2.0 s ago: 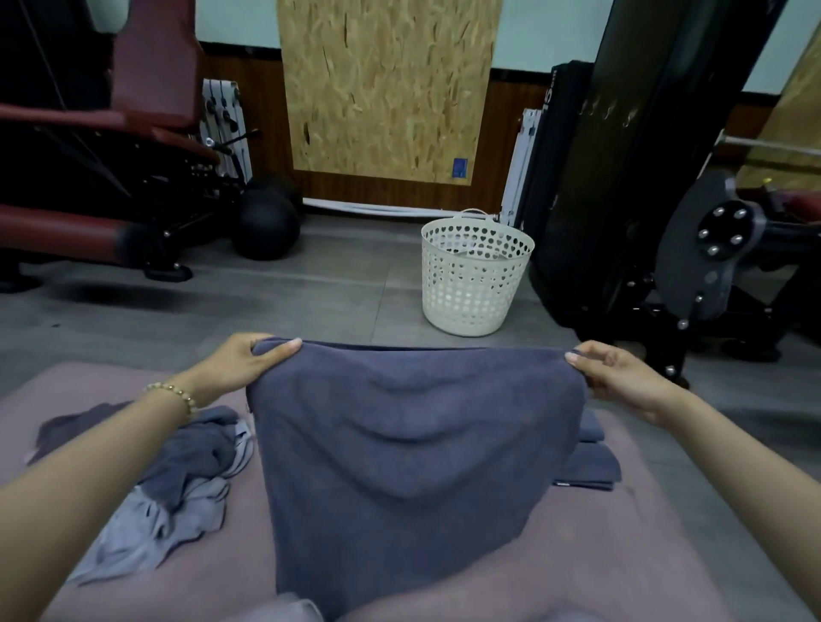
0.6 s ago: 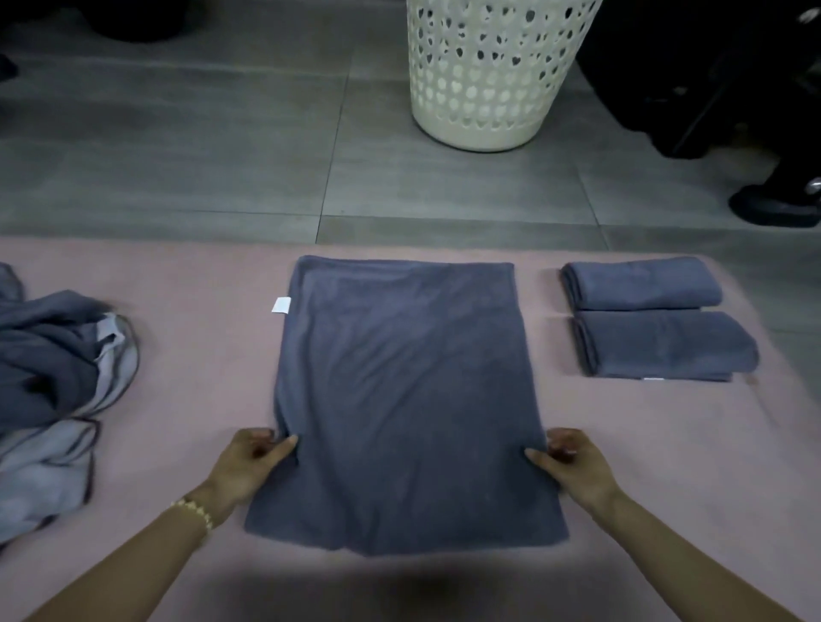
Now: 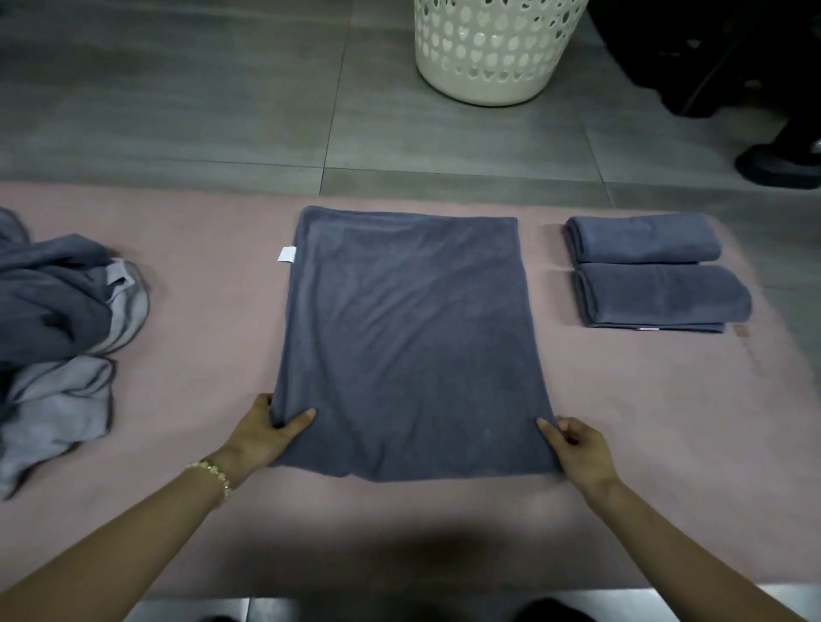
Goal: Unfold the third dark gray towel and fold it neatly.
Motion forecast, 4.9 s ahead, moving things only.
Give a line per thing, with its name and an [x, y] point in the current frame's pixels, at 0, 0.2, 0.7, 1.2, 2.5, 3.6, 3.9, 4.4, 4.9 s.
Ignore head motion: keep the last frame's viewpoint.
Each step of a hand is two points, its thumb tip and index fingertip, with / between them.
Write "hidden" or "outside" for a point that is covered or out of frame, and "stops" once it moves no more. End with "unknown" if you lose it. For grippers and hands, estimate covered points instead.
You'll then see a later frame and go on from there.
dark gray towel with white logo: [413, 344] [411, 343] [410, 344] [411, 277] [407, 380] [406, 382] [404, 384] [405, 367] [405, 363]
left hand: [316, 410]/[289, 402] [307, 398]/[295, 402] [284, 422]/[284, 431] [263, 260]/[250, 268] [290, 349]/[266, 341] [313, 302]/[304, 292] [298, 343]/[294, 342] [289, 292]/[288, 298] [281, 380]/[279, 399]
right hand: [539, 423]/[546, 440] [539, 421]/[545, 435] [538, 427]/[556, 426] [545, 272]/[543, 274] [524, 372]/[537, 348] [498, 305]/[500, 297] [512, 347]/[519, 346] [513, 299]/[520, 301] [519, 381]/[528, 397]

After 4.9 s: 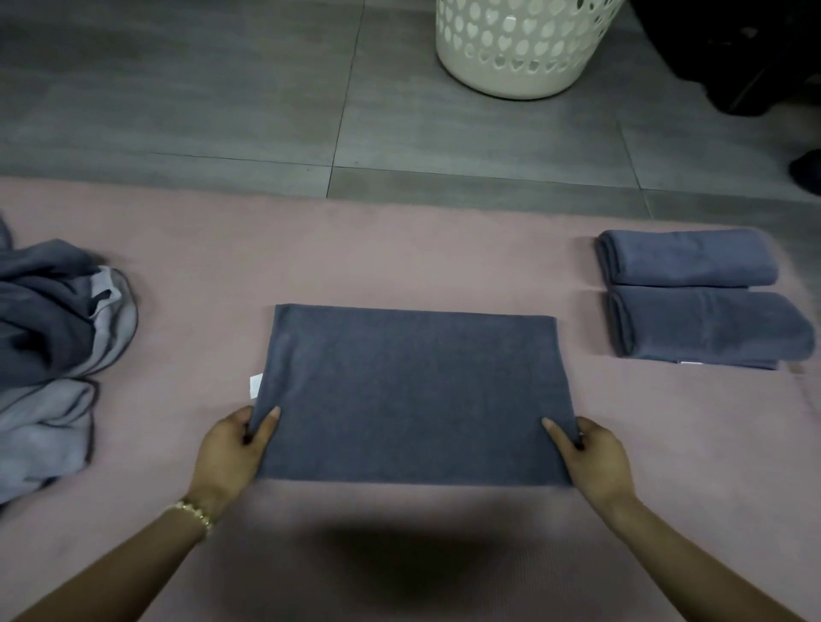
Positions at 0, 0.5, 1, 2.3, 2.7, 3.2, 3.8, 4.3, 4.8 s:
dark gray towel with white logo: [416, 395] [411, 393] [417, 394] [511, 406] [521, 407] [447, 334] [432, 390] [429, 393] [432, 427]
left hand: [278, 412]/[275, 434] [295, 418]/[256, 417] [292, 419]/[278, 424] [504, 345]/[479, 305] [523, 351]/[528, 354] [437, 300]/[440, 270] [398, 438]/[390, 396] [392, 474]/[416, 409] [404, 433]/[379, 449]
right hand: [543, 420]/[552, 436] [423, 425]/[431, 387] [505, 418]/[515, 375] [559, 371]/[565, 386] [562, 384]/[577, 395] [500, 362]/[474, 369] [456, 441]/[460, 405] [461, 475]/[457, 414] [474, 467]/[481, 476]

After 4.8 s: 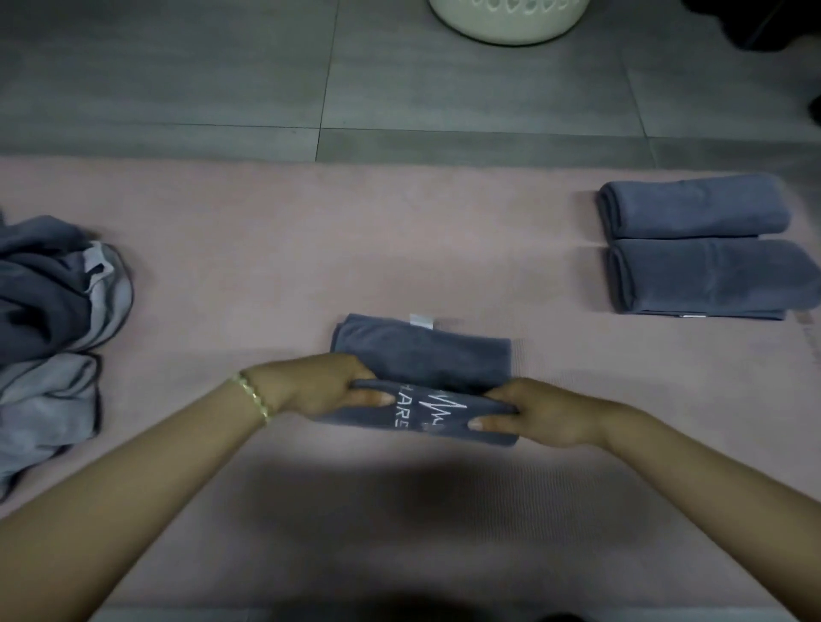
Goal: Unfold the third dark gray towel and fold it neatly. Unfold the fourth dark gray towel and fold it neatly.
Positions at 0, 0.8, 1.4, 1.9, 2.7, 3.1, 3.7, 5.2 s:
dark gray towel with white logo: [423, 385] [414, 382] [405, 383] [430, 363] [764, 357] [727, 368] outside outside
dark gray towel with white logo: [42, 289] [42, 289] [42, 289] [42, 289] [42, 289] [42, 289] [42, 289] outside
left hand: [398, 393]/[373, 409] [345, 342]/[342, 379] [360, 377]/[363, 401] [438, 338]/[412, 312] [694, 342]/[683, 338] [667, 349]/[629, 340] [457, 279]/[425, 271] outside
right hand: [468, 423]/[475, 432] [480, 338]/[497, 356] [383, 352]/[403, 348] [442, 303]/[461, 295] outside [799, 359]/[799, 376] [633, 248]/[674, 221] outside

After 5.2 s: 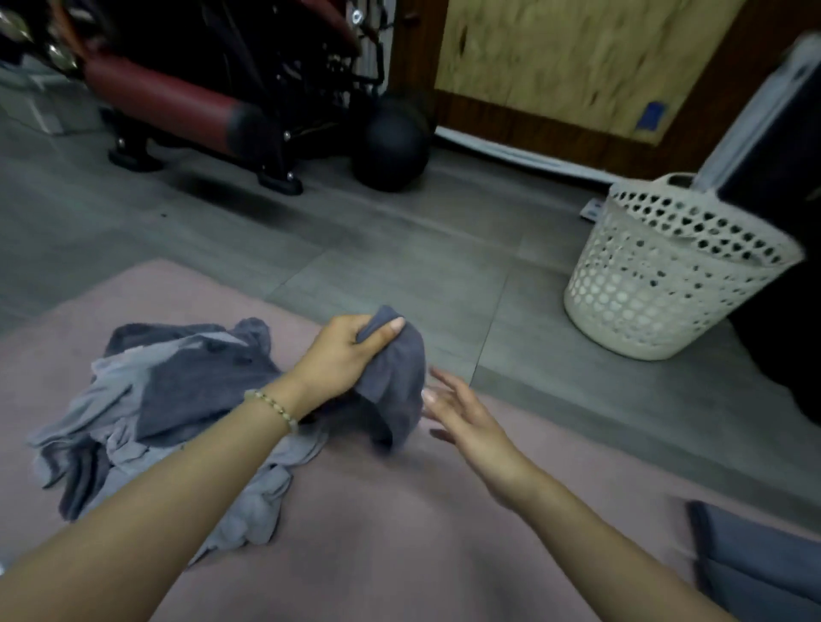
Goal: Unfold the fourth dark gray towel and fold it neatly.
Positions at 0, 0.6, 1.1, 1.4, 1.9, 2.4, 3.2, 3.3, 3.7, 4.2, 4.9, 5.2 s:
dark gray towel with white logo: [372, 385] outside outside outside outside outside outside outside outside outside outside outside
left hand: [399, 326]/[374, 351] outside outside [806, 394]/[786, 424] outside outside [586, 597]/[568, 554] [551, 619]/[525, 572] outside [450, 579]/[428, 588] outside/[398, 611] [425, 554]/[410, 586]

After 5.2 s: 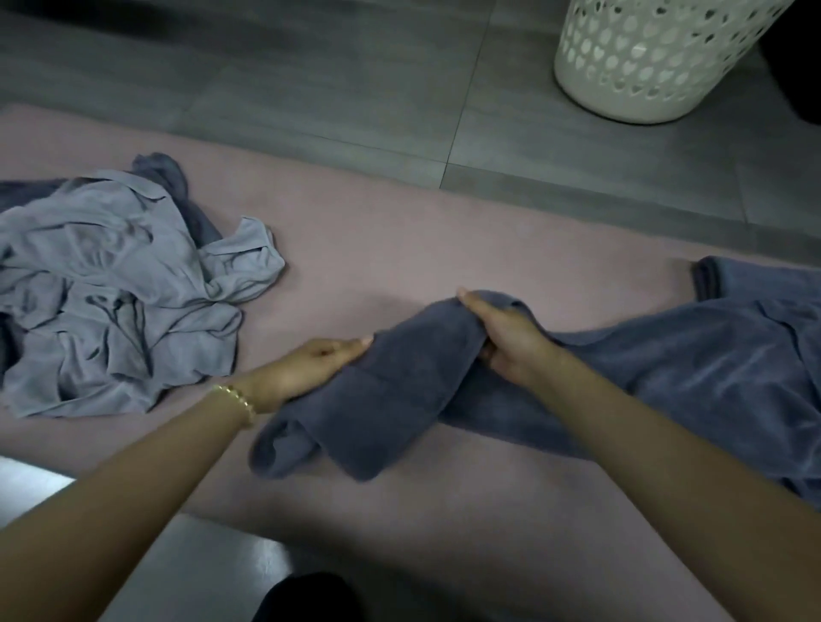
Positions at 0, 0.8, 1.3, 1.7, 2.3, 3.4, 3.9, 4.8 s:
dark gray towel with white logo: [564, 378] [520, 320] [520, 358] [632, 384] [671, 394] [640, 410] [557, 388] [537, 375]
left hand: [379, 340]/[375, 380] [326, 316]/[333, 327] [262, 297]/[276, 308] [502, 283]/[507, 282] [701, 396]/[675, 415] [586, 288]/[575, 316] [467, 281]/[490, 292] [464, 267]/[475, 304]
right hand: [458, 289]/[448, 304] [427, 392]/[437, 366] [436, 390]/[432, 386] [558, 371]/[548, 373] outside [663, 431]/[654, 391] [515, 353]/[511, 339] [487, 300]/[505, 307]

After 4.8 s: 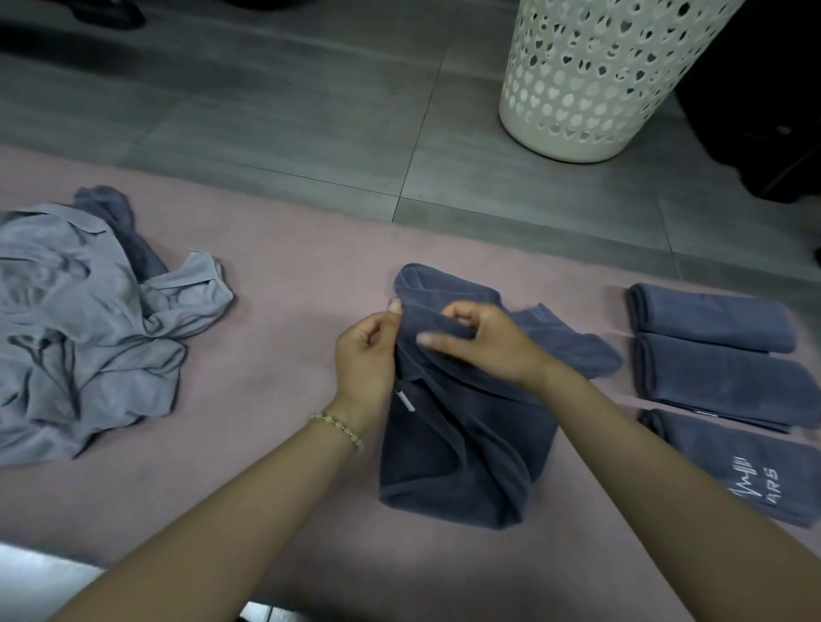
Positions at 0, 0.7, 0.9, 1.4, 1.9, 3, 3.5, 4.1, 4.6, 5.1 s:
dark gray towel with white logo: [468, 404] [416, 390] [419, 391] [418, 391] [414, 356] hidden hidden hidden [663, 4] [460, 407]
left hand: [398, 301]/[411, 335] [319, 368]/[298, 359] [358, 357]/[350, 325] [355, 380]/[347, 378] [397, 240]/[415, 252] unknown
right hand: [420, 333]/[437, 338] [472, 394]/[489, 393] [495, 405]/[502, 397] [468, 348]/[462, 356] [438, 271]/[443, 290] unknown

